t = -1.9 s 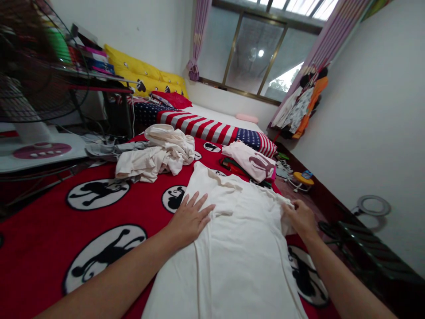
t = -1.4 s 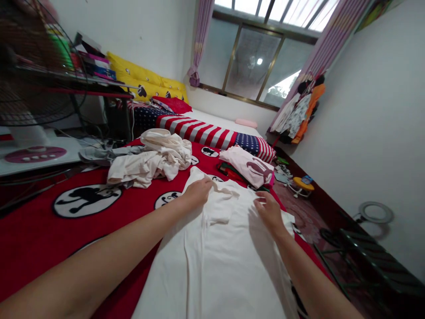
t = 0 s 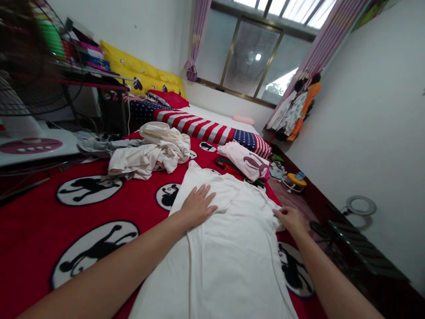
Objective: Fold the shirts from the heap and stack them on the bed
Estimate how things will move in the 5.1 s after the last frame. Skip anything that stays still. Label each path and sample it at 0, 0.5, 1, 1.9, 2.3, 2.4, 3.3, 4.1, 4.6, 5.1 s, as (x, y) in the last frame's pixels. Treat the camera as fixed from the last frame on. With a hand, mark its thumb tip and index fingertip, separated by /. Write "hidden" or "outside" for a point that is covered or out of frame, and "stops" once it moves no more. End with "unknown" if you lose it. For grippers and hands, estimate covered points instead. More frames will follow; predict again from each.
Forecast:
white T-shirt with colorful lettering: (222, 244) (220, 243) (198, 250) (198, 293) (199, 261) (199, 250) (205, 228) (200, 235) (207, 234) (205, 228)
left hand: (217, 207)/(215, 194) (213, 194)/(216, 187) (200, 179)/(199, 172) (207, 195)/(207, 190) (199, 195)/(204, 186) (201, 192)/(204, 185) (195, 179)/(196, 176) (186, 172)/(187, 169) (210, 199)/(211, 185) (213, 206)/(207, 183)

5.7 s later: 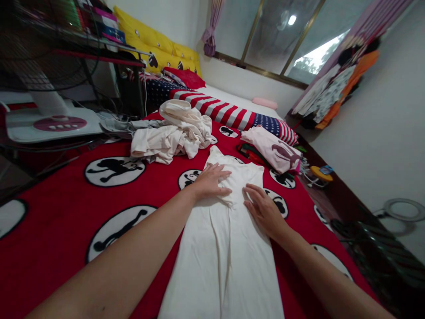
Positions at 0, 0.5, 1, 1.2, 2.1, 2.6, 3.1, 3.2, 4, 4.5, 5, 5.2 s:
white T-shirt with colorful lettering: (226, 235) (230, 259) (231, 264) (232, 252) (237, 194) (239, 195) (251, 226) (237, 252) (229, 233) (251, 235) (239, 235) (237, 235)
left hand: (229, 191)/(231, 172) (202, 225)/(217, 210) outside outside (224, 172)/(214, 171) (210, 206)/(203, 189) (204, 232)/(204, 204) (184, 273)/(192, 246) (265, 195)/(265, 193) (273, 178)/(265, 173) (247, 170)/(241, 159) (215, 170)/(205, 166)
right hand: (248, 199)/(246, 186) outside/(275, 312) outside outside (253, 184)/(252, 184) (263, 222)/(266, 205) (292, 275)/(283, 246) (289, 318)/(274, 281) (260, 208)/(264, 208) (263, 208)/(261, 213) (265, 202)/(260, 193) (265, 198)/(260, 194)

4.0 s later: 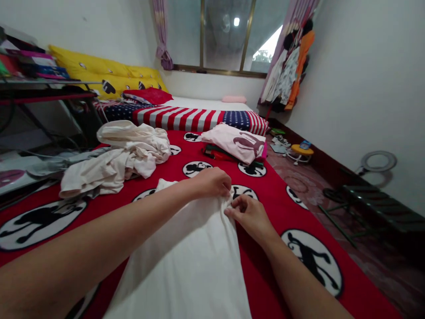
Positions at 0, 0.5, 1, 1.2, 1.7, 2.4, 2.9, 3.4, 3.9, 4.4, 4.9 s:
white T-shirt with colorful lettering: (189, 253) (195, 253) (193, 253) (187, 255) (173, 265) (168, 277) (165, 283) (183, 265) (186, 264) (173, 264) (182, 272)
left hand: (229, 194)/(230, 192) (226, 174)/(222, 171) (198, 175)/(194, 165) (167, 184)/(159, 182) (167, 198)/(164, 192) (165, 219)/(195, 208) (176, 218)/(182, 214) (184, 183)/(188, 177) (188, 208)/(189, 189) (149, 189)/(151, 181) (150, 191)/(155, 185)
right hand: (226, 209)/(232, 208) (219, 212)/(221, 217) (225, 202)/(224, 193) (224, 199)/(223, 195) (197, 222)/(191, 218) (195, 247)/(185, 249) (210, 233)/(202, 232) (224, 193)/(227, 191) (209, 212)/(215, 190) (188, 276)/(181, 249) outside

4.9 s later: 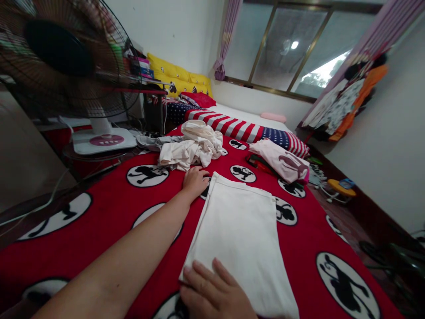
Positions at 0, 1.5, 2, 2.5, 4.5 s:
white T-shirt with colorful lettering: (239, 241) hidden (278, 158) stops

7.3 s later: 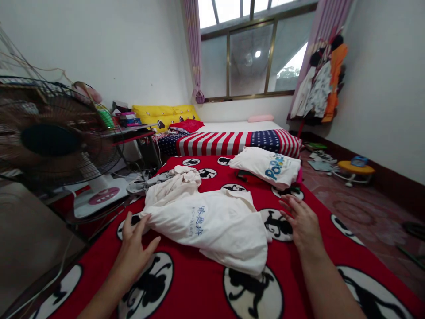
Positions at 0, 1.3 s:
white T-shirt with blue Chinese characters: (209, 223) (166, 225)
left hand: (159, 232)/(153, 215) (142, 203)/(146, 211)
right hand: (287, 197)/(286, 197) (236, 222)/(244, 205)

